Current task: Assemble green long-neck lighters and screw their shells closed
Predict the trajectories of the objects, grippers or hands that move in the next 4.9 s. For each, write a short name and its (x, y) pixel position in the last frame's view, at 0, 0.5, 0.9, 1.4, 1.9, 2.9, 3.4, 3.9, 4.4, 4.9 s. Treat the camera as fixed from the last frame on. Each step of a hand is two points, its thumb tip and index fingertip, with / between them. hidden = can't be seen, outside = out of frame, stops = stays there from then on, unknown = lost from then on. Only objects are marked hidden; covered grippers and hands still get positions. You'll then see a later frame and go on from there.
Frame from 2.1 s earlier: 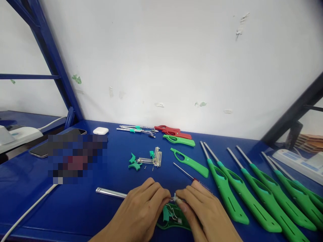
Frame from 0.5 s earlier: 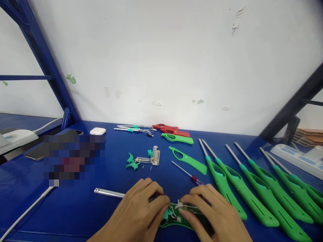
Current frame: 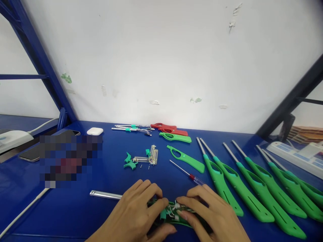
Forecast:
clear plastic fuel tank: (187, 208) (188, 202) (189, 201) (189, 202) (189, 204) (188, 206) (187, 207) stops
left hand: (173, 222)/(170, 206) (167, 218)/(173, 195) (167, 217)/(171, 201) (165, 219)/(169, 204) (165, 218)/(167, 208) (167, 218)/(169, 208) stops
right hand: (184, 207)/(175, 203) (186, 203)/(177, 196) (187, 203)/(176, 195) (192, 203)/(176, 196) (187, 205)/(173, 196) (186, 208)/(172, 198) (184, 210)/(171, 201) (187, 209)/(171, 201) (186, 209)/(172, 201) (185, 210)/(169, 197)

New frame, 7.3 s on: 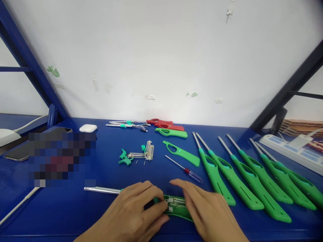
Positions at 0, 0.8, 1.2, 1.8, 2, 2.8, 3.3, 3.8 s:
green lighter body with long metal neck: (159, 206) (161, 206) (161, 205) (152, 202) (151, 203) (150, 204) (152, 205) (152, 205)
green lighter shell cover: (182, 154) (182, 154) (182, 154) (181, 151) (178, 150) (161, 204) (167, 190) (170, 183)
left hand: (165, 212)/(168, 214) (163, 211)/(172, 197) (151, 197)/(169, 193) (114, 190)/(129, 181) (113, 188)/(127, 176) (128, 193)/(143, 185) (129, 196)/(141, 184) (121, 195)/(145, 193)
right hand: (189, 191)/(171, 182) (186, 193)/(173, 179) (199, 159)/(199, 139) (199, 163)/(174, 142) (196, 162)/(175, 137) (162, 218)/(149, 180) (180, 202)/(161, 169) (182, 193)/(165, 168)

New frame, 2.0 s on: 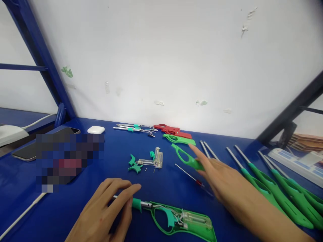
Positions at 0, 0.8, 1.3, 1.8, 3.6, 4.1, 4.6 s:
green lighter shell cover: (192, 160) (179, 220) (188, 206) (189, 198) hidden hidden (179, 222)
left hand: (126, 197)/(141, 186) (142, 204)/(156, 196) (143, 208)/(154, 194) (133, 205)/(157, 204) (143, 207)/(158, 196) (142, 208)/(159, 199) (143, 206)/(161, 199)
right hand: (209, 174)/(190, 147) (180, 235)/(165, 192) (201, 220)/(181, 182) (202, 210)/(180, 180) unknown

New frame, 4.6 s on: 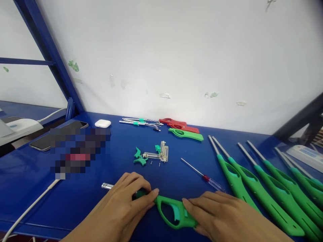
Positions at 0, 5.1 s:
green lighter body with long metal neck: (170, 213) (167, 200)
green lighter shell cover: (185, 215) (180, 206)
left hand: (149, 197)/(167, 192) (153, 204)/(169, 183)

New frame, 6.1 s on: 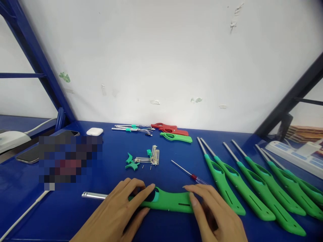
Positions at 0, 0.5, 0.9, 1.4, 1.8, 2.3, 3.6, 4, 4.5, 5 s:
small silver screw: (151, 167) (151, 167) (148, 169) (157, 178) (157, 175) (194, 197) (188, 195) stops
screwdriver with red and clear handle: (191, 175) (191, 175) (191, 175) (191, 175) (191, 175) (191, 175) (191, 175) (191, 178) (207, 159) (222, 161)
left hand: (143, 205)/(155, 185) (142, 203)/(154, 188) (141, 205)/(154, 189) (141, 204)/(154, 188) (141, 205)/(154, 189) (142, 202)/(155, 188) (146, 203)/(155, 187) (147, 203)/(155, 187) (147, 205)/(158, 185) (157, 203)/(178, 195)
right hand: (191, 196)/(183, 187) (156, 164)/(152, 165) (151, 167)/(152, 170) (160, 177)/(159, 175) (161, 170)/(160, 178) (196, 191)/(199, 204) (189, 186)/(201, 206) (196, 184)/(198, 182) (216, 156)/(216, 152) (228, 150)/(226, 135)

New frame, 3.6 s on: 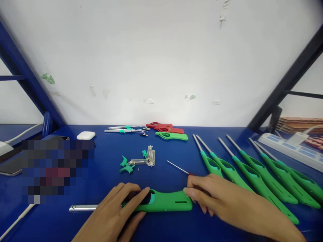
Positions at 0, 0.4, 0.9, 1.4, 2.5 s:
screwdriver with red and clear handle: (187, 173) (188, 176) (203, 157) (217, 159) (200, 176)
left hand: (142, 209)/(152, 190) (144, 208)/(152, 190) (144, 210)/(155, 187) (154, 206)/(176, 196) (148, 209)/(172, 199)
right hand: (186, 185)/(199, 205) (194, 182)/(196, 180) (211, 154)/(212, 149) (223, 147)/(220, 132) (196, 166)/(191, 154)

